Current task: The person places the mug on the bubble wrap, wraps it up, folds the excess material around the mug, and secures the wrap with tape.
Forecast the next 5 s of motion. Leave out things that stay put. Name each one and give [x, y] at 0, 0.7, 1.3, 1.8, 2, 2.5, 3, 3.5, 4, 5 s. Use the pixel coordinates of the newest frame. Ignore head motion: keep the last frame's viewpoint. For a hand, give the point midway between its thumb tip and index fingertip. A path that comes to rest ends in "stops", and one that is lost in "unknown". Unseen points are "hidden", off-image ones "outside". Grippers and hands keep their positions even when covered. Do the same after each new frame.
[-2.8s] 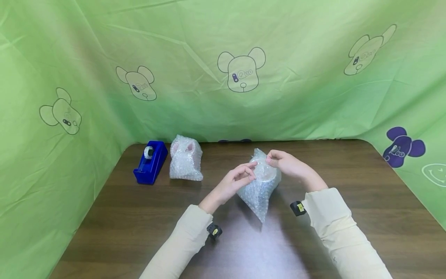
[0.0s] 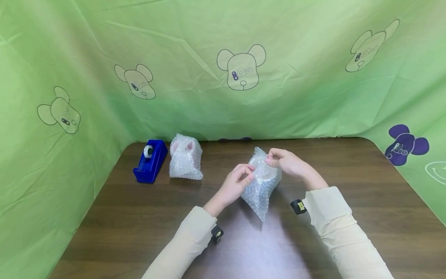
right hand: [273, 163] [273, 164] [274, 162] [276, 161] [275, 161] [269, 166] [267, 172] [267, 170] [267, 169] [269, 175]

